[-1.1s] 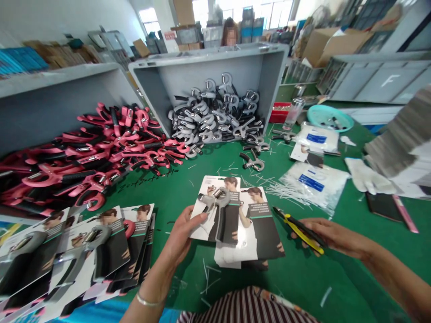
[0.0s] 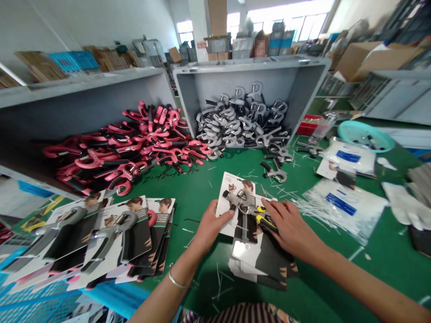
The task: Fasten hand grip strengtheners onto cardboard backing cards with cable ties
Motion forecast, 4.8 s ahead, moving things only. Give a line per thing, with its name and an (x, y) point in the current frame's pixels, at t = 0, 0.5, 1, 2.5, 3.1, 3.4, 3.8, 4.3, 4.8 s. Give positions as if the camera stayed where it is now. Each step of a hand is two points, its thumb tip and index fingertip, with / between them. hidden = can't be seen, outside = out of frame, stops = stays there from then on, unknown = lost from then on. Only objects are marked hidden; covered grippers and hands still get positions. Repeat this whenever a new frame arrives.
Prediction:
backing card with gray hand grip attached: (237, 206) (240, 211) (212, 181) (47, 230) stops
yellow-handled cutting pliers: (267, 219) (268, 222) (254, 225) (313, 247) stops
printed cardboard backing card: (261, 245) (261, 245) (261, 245) (261, 245) (259, 225) (256, 225) (253, 226) (237, 224) (233, 223)
white cable tie: hidden hidden hidden hidden (289, 192) (290, 184) (292, 179) (272, 187) (245, 206)
left hand: (233, 210)/(228, 204) (232, 211)/(231, 208) (218, 198)/(213, 191) (165, 217)/(163, 210) (239, 214)/(234, 214) (241, 221)/(237, 220) (237, 222)/(236, 221) (224, 222)/(222, 219) (219, 222)/(217, 219)
right hand: (266, 223)/(261, 200) (269, 228)/(263, 220) (250, 230)/(250, 209) (310, 235)/(310, 226) (292, 191)/(292, 194) (292, 183)/(291, 187) (293, 178)/(294, 181) (283, 178)/(284, 177) (252, 205)/(250, 202)

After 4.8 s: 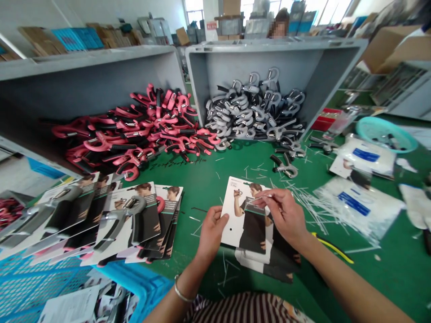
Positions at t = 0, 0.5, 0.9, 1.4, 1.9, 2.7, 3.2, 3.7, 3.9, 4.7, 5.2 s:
printed cardboard backing card: (245, 215) (245, 213) (245, 212) (250, 205) (263, 209) (270, 219) (274, 215) (272, 211) (273, 208) (283, 214) (281, 213)
white cable tie: (259, 199) (260, 201) (259, 204) (258, 200) (261, 202) (264, 208) (262, 207) (260, 207) hidden hidden hidden
left hand: (229, 213)/(227, 210) (230, 212)/(227, 209) (230, 212)/(227, 209) (228, 200)/(231, 198) (248, 213)/(247, 198) (251, 229)/(258, 232) (248, 221)/(255, 220) (248, 221)/(252, 221) (244, 215)/(253, 216) (245, 213)/(239, 201) (247, 208)/(240, 197)
right hand: (268, 199)/(265, 195) (268, 204)/(264, 199) (267, 209)/(265, 203) (261, 201)/(261, 202) (267, 203)/(265, 204) (269, 208)/(265, 209) (268, 208)/(263, 209) (269, 210)/(259, 209) (267, 211)/(256, 209) (271, 212)/(270, 216) (307, 203)/(307, 206)

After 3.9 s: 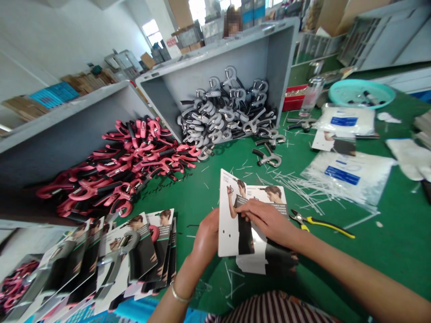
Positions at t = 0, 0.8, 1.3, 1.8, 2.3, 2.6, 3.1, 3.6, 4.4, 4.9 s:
printed cardboard backing card: (236, 215) (242, 220) (250, 215) (246, 210) (242, 221) (264, 228) (260, 230) (247, 232) (235, 222) (239, 221)
white cable tie: hidden hidden hidden (295, 184) (297, 182) (294, 178) (272, 199) (250, 217) (234, 199) (228, 201)
left hand: (228, 223)/(236, 222) (227, 221)/(223, 209) (231, 214)/(225, 204) (232, 222)/(231, 217) (217, 215)/(218, 211) (237, 217)/(239, 213) (240, 219)/(248, 205) (241, 227)/(250, 231) (213, 209)/(219, 207) (223, 214)/(221, 211)
right hand: (247, 214)/(236, 215) (249, 213)/(249, 218) (295, 188)/(296, 191) (297, 186)/(299, 190) (302, 182)/(303, 184) (298, 177)/(300, 180) (276, 202)/(278, 205) (242, 222)/(242, 223) (233, 198)/(232, 199) (229, 202)/(228, 203)

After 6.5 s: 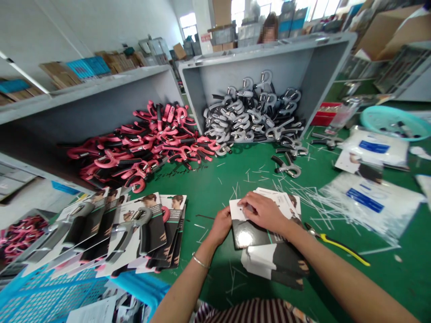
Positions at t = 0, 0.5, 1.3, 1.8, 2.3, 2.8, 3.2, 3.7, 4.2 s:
printed cardboard backing card: (257, 223) (256, 224) (265, 214) (264, 218) stops
gray hand grip strengthener: (288, 167) (288, 167) (289, 166) (280, 185) (269, 213) stops
left hand: (241, 214)/(242, 206) (229, 200)/(233, 199) (255, 225)/(251, 219) (253, 196)/(248, 178) (255, 204)/(261, 199) (270, 205)/(272, 205) (269, 203)/(271, 203) (269, 204)/(271, 203) (271, 207)/(273, 208)
right hand: (246, 209)/(242, 207) (242, 207)/(243, 209) (293, 161)/(290, 164) (302, 186)/(289, 190) (286, 220)/(283, 214) (274, 214)/(271, 212) (276, 219)/(275, 219) (274, 212)/(274, 217) (273, 209)/(271, 213)

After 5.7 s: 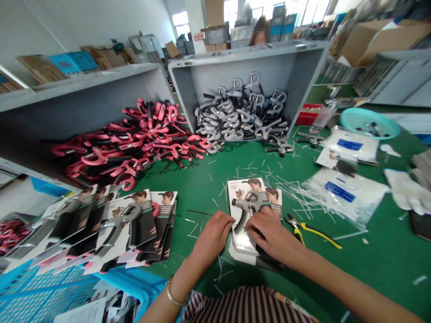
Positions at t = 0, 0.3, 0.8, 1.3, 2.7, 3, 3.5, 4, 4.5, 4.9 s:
yellow-handled cutting pliers: (308, 233) (308, 233) (308, 233) (308, 233) (308, 233) (308, 233) (323, 237) (276, 219) (270, 214) (264, 239)
printed cardboard backing card: (251, 214) (251, 214) (251, 214) (251, 214) (249, 197) (255, 205) (241, 206) (244, 207) (243, 208) (234, 193)
gray hand grip strengthener: (249, 208) (249, 206) (249, 206) (249, 206) (247, 191) (254, 200) (244, 204) (246, 204) (244, 203) (234, 188)
left hand: (232, 224)/(238, 225) (232, 224)/(234, 226) (242, 226)/(245, 223) (246, 226)/(248, 226) (236, 212)/(237, 209) (231, 213)/(230, 207) (240, 205)/(233, 199) (241, 209)/(235, 197) (238, 208)/(233, 197) (228, 194)/(222, 190)
right hand: (251, 229)/(250, 234) (251, 236)/(247, 238) (251, 223)/(251, 224) (254, 225)/(257, 229) (245, 206)/(246, 211) (284, 221)/(282, 215) (326, 228)/(307, 231) (282, 222)/(265, 202) (273, 218)/(267, 207) (269, 240)/(257, 224)

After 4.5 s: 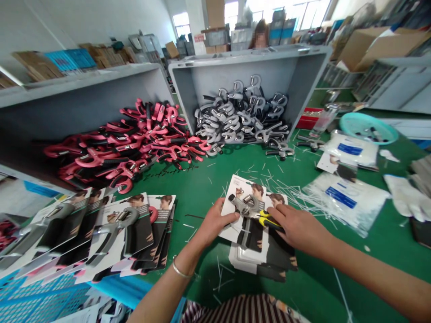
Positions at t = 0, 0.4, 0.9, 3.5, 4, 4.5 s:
yellow-handled cutting pliers: (271, 221) (266, 248) (257, 223) hidden hidden hidden
printed cardboard backing card: (242, 213) (234, 197) (223, 184) hidden hidden hidden
gray hand grip strengthener: (244, 209) (235, 194) (226, 182) hidden hidden hidden
left hand: (238, 215)/(233, 202) (229, 200)/(222, 195) (224, 197)/(214, 190) unknown
right hand: (275, 225)/(268, 213) (270, 248)/(258, 231) (253, 229)/(252, 210) outside (113, 290)/(103, 286) outside/(155, 321)

